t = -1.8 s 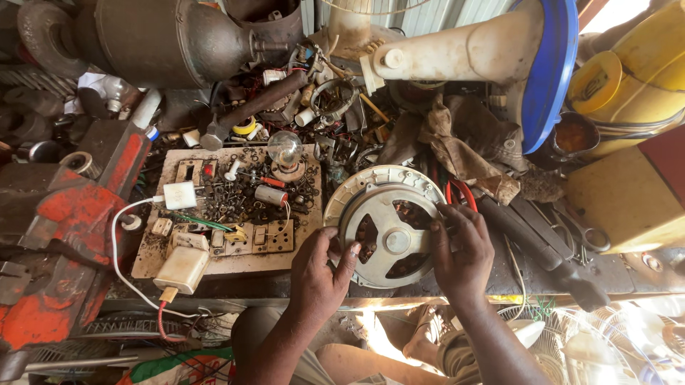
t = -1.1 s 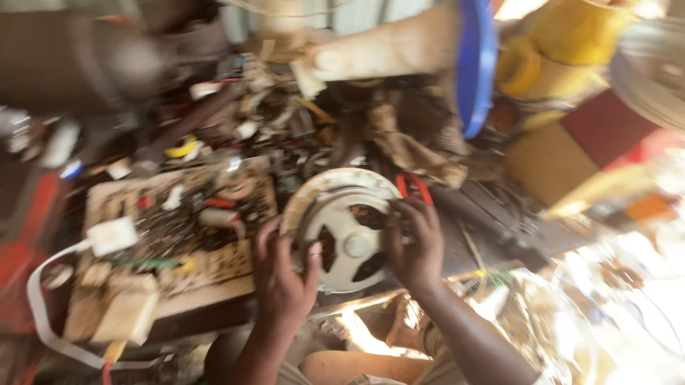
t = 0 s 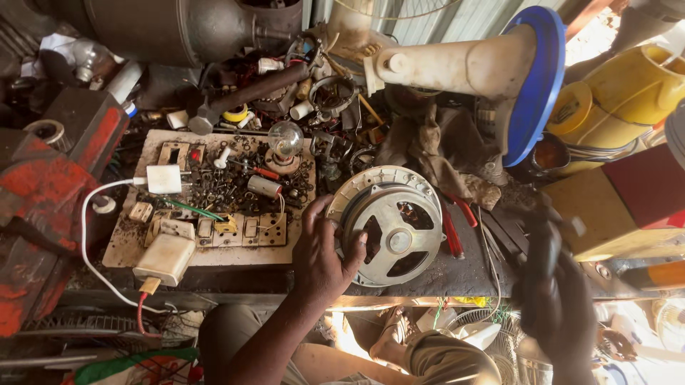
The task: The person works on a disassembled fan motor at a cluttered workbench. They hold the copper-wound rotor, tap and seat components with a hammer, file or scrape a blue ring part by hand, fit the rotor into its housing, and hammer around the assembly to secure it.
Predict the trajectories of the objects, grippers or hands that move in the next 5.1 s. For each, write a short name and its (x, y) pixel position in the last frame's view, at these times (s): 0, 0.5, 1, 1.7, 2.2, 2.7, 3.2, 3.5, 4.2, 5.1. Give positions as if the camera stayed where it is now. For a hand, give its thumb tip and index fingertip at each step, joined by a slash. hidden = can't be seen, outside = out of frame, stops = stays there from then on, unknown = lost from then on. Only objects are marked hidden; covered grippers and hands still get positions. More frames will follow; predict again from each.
small black-handled hammer: (541, 257) (463, 277) (460, 283) (468, 289) (449, 282) (445, 269) (434, 267) (454, 277) (449, 265) (467, 284)
left hand: (361, 235)/(336, 229) (363, 236)/(337, 231) (364, 237)/(337, 230) (392, 271)/(350, 199) (389, 264)/(353, 198) (386, 247)/(338, 188) (392, 255)/(342, 185) stops
right hand: (536, 276)/(552, 239) (451, 300)/(467, 265) (447, 300)/(441, 265) (473, 303)/(480, 272) (444, 297)/(435, 264) (450, 297)/(458, 259) (443, 298)/(454, 264) (442, 291)/(447, 263) (457, 302)/(461, 267) (460, 314)/(447, 269)

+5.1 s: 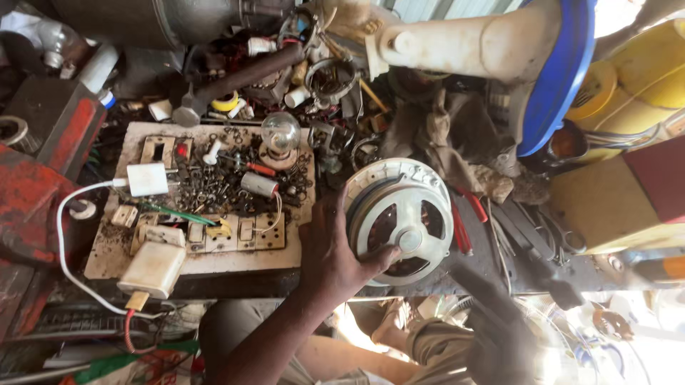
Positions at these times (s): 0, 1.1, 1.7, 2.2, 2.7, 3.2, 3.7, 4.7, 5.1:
small black-handled hammer: (487, 299) (448, 266) (521, 334) (442, 267) (439, 271) (456, 270) (484, 248) (513, 255) (513, 255)
left hand: (394, 254)/(342, 185) (399, 244)/(344, 177) (389, 251)/(341, 187) (389, 247)/(341, 185) (388, 240)/(336, 182) (389, 244)/(338, 185) (385, 240)/(336, 185) (363, 217)/(351, 196) (357, 230)/(344, 199)
right hand: (468, 312)/(455, 266) (447, 298)/(461, 261) (458, 307)/(456, 276) (438, 303)/(456, 259) (440, 297)/(454, 259) (453, 294)/(464, 252) (471, 276)/(504, 240) (460, 242)/(487, 215) (427, 235)/(447, 198)

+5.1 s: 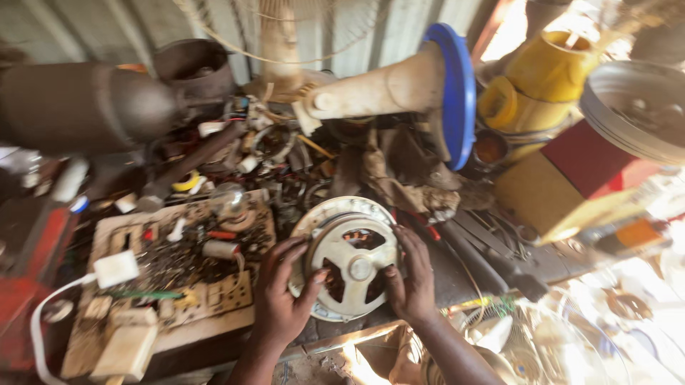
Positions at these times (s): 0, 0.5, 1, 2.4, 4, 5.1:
round fan motor assembly: (348, 259) (348, 260) (348, 259) (349, 258) (366, 219) outside
left hand: (322, 271)/(304, 245) (321, 276)/(304, 246) (318, 275)/(308, 245) (319, 272)/(292, 237) (312, 225)/(312, 188) unknown
right hand: (385, 260)/(397, 222) (395, 268)/(410, 237) (405, 259)/(405, 246) (405, 260)/(406, 245) (399, 191)/(398, 173) outside

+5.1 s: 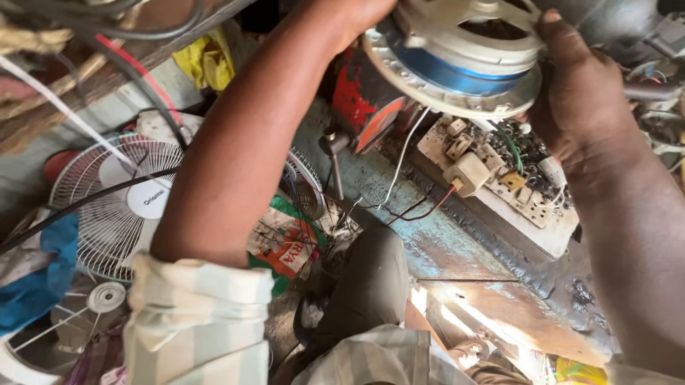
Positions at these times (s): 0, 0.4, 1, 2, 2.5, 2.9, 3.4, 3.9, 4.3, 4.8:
round fan motor assembly: (458, 53) (421, 40) (341, 43) (412, 91) (416, 88) (408, 101) (401, 96) (406, 86) (414, 51) (416, 52)
heavy club hammer: (648, 92) (648, 92) (648, 92) (595, 71) (569, 77) (523, 68) (509, 59) (629, 99) (631, 111) (632, 122)
right hand: outside (468, 92)/outside (560, 267)/(582, 227) (544, 94)/(544, 81) (529, 96)/(521, 104) (476, 102)/(476, 93) (461, 100)/(465, 89) (602, 124)/(608, 127) (607, 134)/(632, 105) (609, 145)/(629, 129)

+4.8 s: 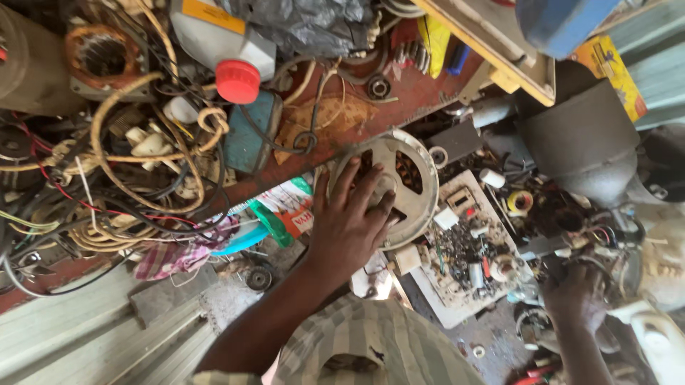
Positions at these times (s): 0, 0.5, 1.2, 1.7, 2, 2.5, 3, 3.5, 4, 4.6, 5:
round fan motor assembly: (381, 190) (380, 190) (384, 190) (394, 191) stops
heavy club hammer: (554, 265) (554, 267) (603, 272) (469, 208) (449, 199) (505, 203) (462, 199) (453, 196) (456, 199) (449, 197) (449, 200)
left hand: (393, 227)/(388, 201) (399, 225)/(394, 203) (361, 194)/(330, 165) (369, 182)/(341, 175) stops
right hand: (546, 264)/(570, 258) (542, 262)/(568, 256) (586, 269)/(595, 273) (476, 227)/(470, 211) (455, 218)/(453, 203) (491, 219)/(483, 220) (466, 221)/(465, 215) (468, 220)/(469, 212) (467, 222)/(467, 205) (460, 220)/(464, 209) (459, 218)/(467, 214)

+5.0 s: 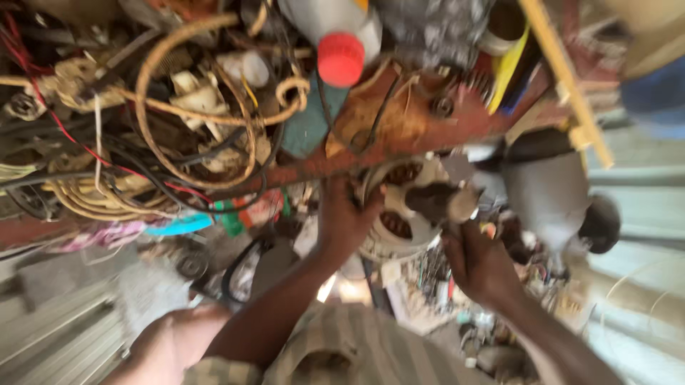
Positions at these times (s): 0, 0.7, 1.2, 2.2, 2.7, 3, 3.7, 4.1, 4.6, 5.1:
heavy club hammer: (449, 222) (450, 213) (518, 231) (452, 216) (450, 220) (475, 218) (450, 223) (475, 218) (454, 213) (450, 211)
left hand: (380, 190)/(353, 177) (390, 217)/(342, 169) (386, 211)/(350, 172) (383, 206)/(351, 167) (382, 205)/(351, 167) (382, 205)/(351, 168) (383, 207)/(350, 169) (382, 206)/(352, 169) stops
right hand: (455, 240)/(460, 238) (448, 231)/(450, 219) (482, 240)/(474, 229) (458, 238)/(461, 229) (451, 238)/(454, 227) (466, 235)/(461, 224) (454, 238)/(454, 235) (468, 235)/(467, 231) (460, 235)/(460, 226) (451, 230)/(453, 216)

